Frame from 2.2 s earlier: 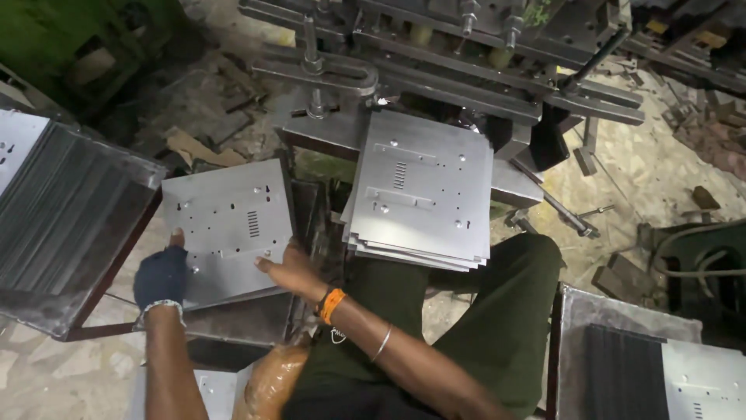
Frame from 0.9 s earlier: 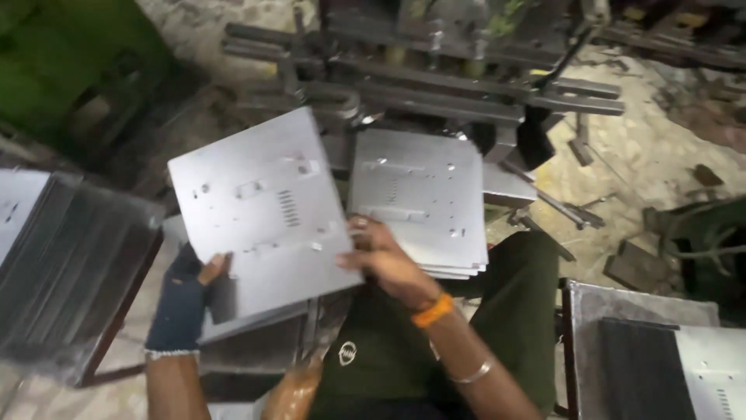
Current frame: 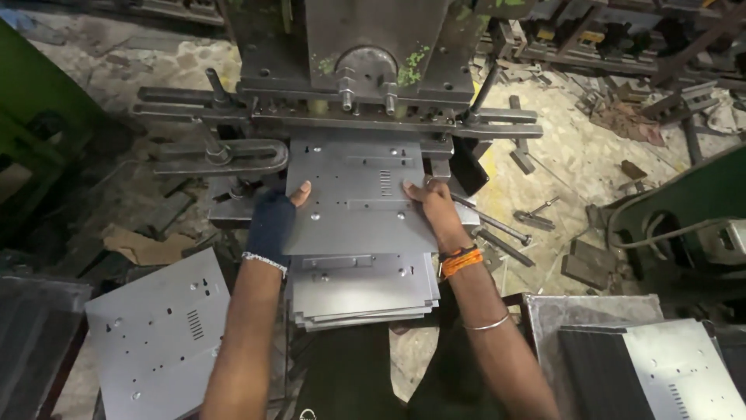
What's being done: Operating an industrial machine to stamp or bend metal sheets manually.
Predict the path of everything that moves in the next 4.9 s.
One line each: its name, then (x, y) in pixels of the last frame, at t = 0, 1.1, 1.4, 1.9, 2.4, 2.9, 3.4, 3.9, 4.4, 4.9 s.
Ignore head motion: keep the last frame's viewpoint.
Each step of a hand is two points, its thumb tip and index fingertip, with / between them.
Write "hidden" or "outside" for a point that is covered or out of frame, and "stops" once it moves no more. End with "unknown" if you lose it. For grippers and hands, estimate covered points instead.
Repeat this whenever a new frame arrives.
perforated metal sheet: (358, 194) (360, 286) (365, 263) (353, 198) (357, 196) (350, 228) (367, 282) stops
perforated metal sheet: (166, 335) (166, 335) (166, 335) (166, 335) (166, 335) (166, 335) (165, 350) (164, 342) (294, 269) (367, 197)
left hand: (309, 187)/(302, 195) (271, 226)/(329, 219) (328, 251)/(337, 245) (311, 176)/(315, 182) (307, 173)/(303, 164) (300, 197)/(294, 194) (103, 367)/(65, 374) (116, 383)/(122, 388) (248, 311)/(245, 286) (321, 195)/(313, 208)
right hand: (407, 183)/(420, 195) (353, 226)/(339, 184) (346, 243)/(353, 192) (411, 182)/(410, 173) (406, 178)/(405, 174) (407, 204)/(413, 199) (224, 351)/(241, 315) (206, 365)/(219, 332) (349, 304)/(353, 271) (415, 196)/(416, 195)

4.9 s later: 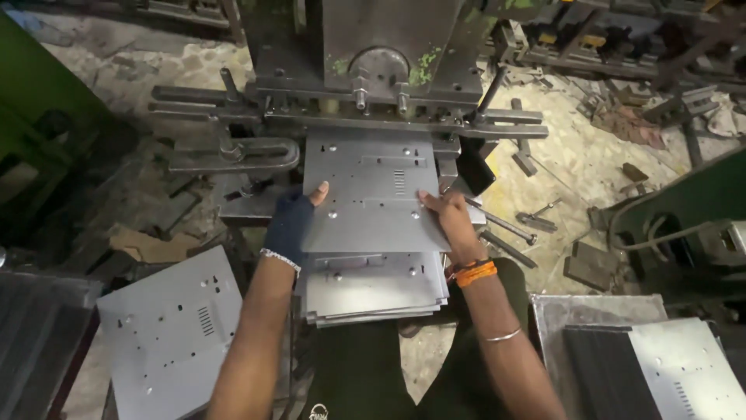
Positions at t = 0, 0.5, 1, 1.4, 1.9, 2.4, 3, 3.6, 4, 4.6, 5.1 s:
perforated metal sheet: (373, 191) (373, 181) (377, 197) (383, 258) (382, 197) (375, 182) (364, 194) (399, 272) stops
perforated metal sheet: (173, 335) (173, 335) (173, 335) (173, 335) (173, 335) (173, 335) (173, 335) (174, 331) (174, 330) (240, 320) (380, 288)
left hand: (327, 188)/(318, 202) (316, 174)/(313, 187) (294, 190)/(320, 185) (288, 213)/(344, 221) (326, 193)/(326, 192) (314, 169)/(315, 174) (314, 181)/(313, 188) (130, 350)/(99, 357) (121, 358)/(123, 381) (202, 348)/(200, 332) (334, 307)/(331, 283)
right hand: (422, 191)/(422, 190) (415, 184)/(421, 195) (406, 195)/(433, 178) (360, 237)/(353, 175) (440, 186)/(439, 182) (425, 176)/(420, 179) (426, 185)/(439, 191) (229, 340)/(232, 307) (204, 361)/(226, 325) (306, 371)/(305, 327) (427, 313)/(433, 287)

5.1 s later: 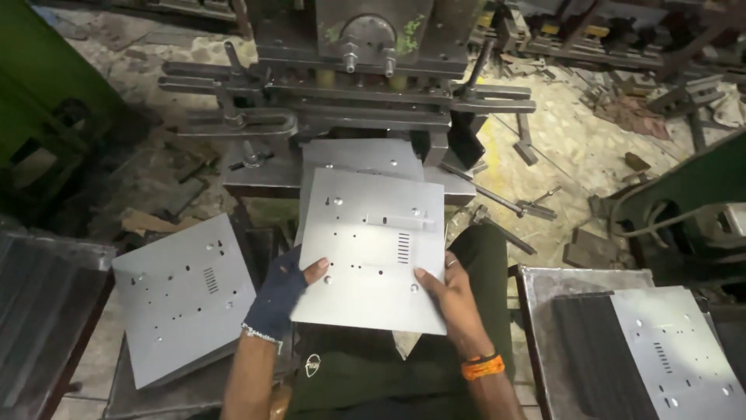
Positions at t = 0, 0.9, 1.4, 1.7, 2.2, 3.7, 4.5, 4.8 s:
perforated metal sheet: (373, 250) (363, 164) (362, 167) (361, 166) (351, 227) (364, 167) (367, 203) (367, 203)
left hand: (328, 262)/(327, 244) (315, 150)/(313, 154) (311, 154)/(307, 163) (309, 155)/(308, 162) (265, 193)/(308, 188) (319, 142)/(316, 143) (127, 309)/(98, 322) (120, 327)/(119, 328)
right hand: (416, 271)/(424, 251) (413, 161)/(418, 172) (411, 163)/(423, 163) (408, 159)/(407, 154) (362, 193)/(356, 143) (412, 155)/(411, 152) (227, 293)/(248, 264) (203, 319)/(222, 291)

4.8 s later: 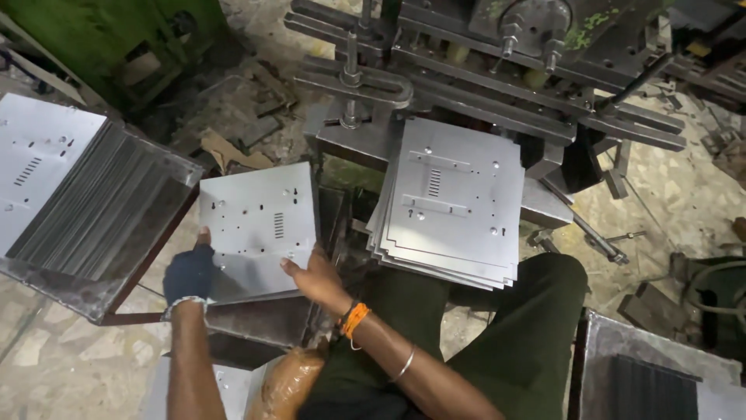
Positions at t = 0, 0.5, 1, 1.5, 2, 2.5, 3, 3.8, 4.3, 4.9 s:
perforated metal sheet: (259, 231) (355, 217) (496, 160) (508, 150) (505, 148) (486, 223) (503, 155) (501, 146) (495, 166) (506, 211)
left hand: (207, 243)/(203, 244) (295, 217)/(302, 210) (459, 143)/(435, 143) (460, 129)/(444, 117) (450, 124)/(440, 123) (438, 172)/(452, 166) (447, 143)/(440, 137) (437, 117)/(427, 113) (411, 139)/(405, 135) (226, 244)/(215, 257)
right hand: (284, 262)/(303, 241) (423, 273)/(426, 239) (547, 178)/(551, 201) (551, 157)/(543, 156) (541, 149)/(548, 149) (466, 196)/(476, 137) (561, 169)/(563, 168) (553, 152)/(547, 156) (534, 163)/(542, 156) (298, 263)/(312, 245)

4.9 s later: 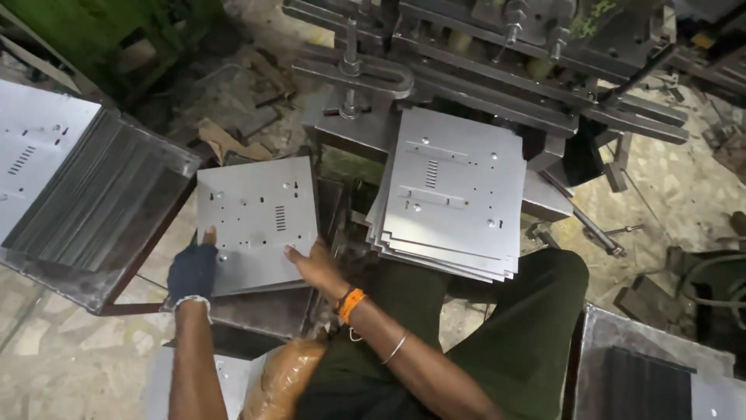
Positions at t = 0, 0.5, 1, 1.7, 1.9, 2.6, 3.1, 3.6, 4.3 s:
perforated metal sheet: (258, 225) (341, 201) (485, 140) (474, 143) (454, 177) (480, 155) (471, 143) (471, 143) (458, 236)
left hand: (212, 232)/(202, 245) (289, 214)/(290, 208) (445, 118)/(424, 115) (429, 114)/(424, 120) (418, 151)/(422, 140) (438, 138)/(437, 139) (427, 109)/(416, 108) (428, 106)/(414, 102) (218, 201)/(191, 201)
right hand: (285, 251)/(299, 233) (399, 248)/(397, 215) (540, 159)/(541, 168) (524, 149)/(545, 145) (504, 171)/(527, 148) (552, 161)/(562, 157) (534, 150)/(534, 151) (534, 148)/(536, 144) (309, 225)/(317, 200)

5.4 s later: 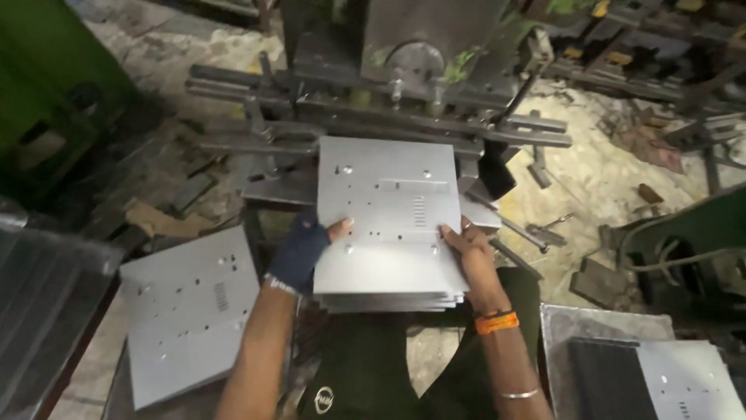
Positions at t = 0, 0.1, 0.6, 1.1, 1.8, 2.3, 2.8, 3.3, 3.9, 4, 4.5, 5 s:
perforated metal sheet: (388, 216) (398, 194) (394, 178) (385, 213) (403, 187) (395, 184) (394, 184) (391, 220) stops
perforated metal sheet: (190, 315) (190, 315) (190, 315) (190, 315) (190, 315) (190, 315) (190, 315) (190, 315) (199, 306) (197, 303) (188, 297) (366, 238)
left hand: (348, 225)/(349, 216) (361, 195)/(353, 187) (352, 158)/(338, 150) (360, 206)/(350, 178) (360, 172)/(353, 177) (343, 154)/(331, 146) (346, 155)/(343, 153) (205, 248)/(195, 238) (137, 310)/(139, 343) (141, 318)/(140, 323) (129, 312)/(122, 339) (315, 247)/(316, 237)
right hand: (444, 226)/(444, 215) (452, 206)/(445, 198) (445, 181)/(454, 193) (424, 195)/(434, 164) (466, 182)/(462, 177) (452, 178)/(448, 175) (447, 179)/(446, 174) (314, 245)/(305, 234) (232, 326)/(255, 300) (232, 326)/(245, 299) (228, 311)/(246, 272) (411, 248)/(409, 238)

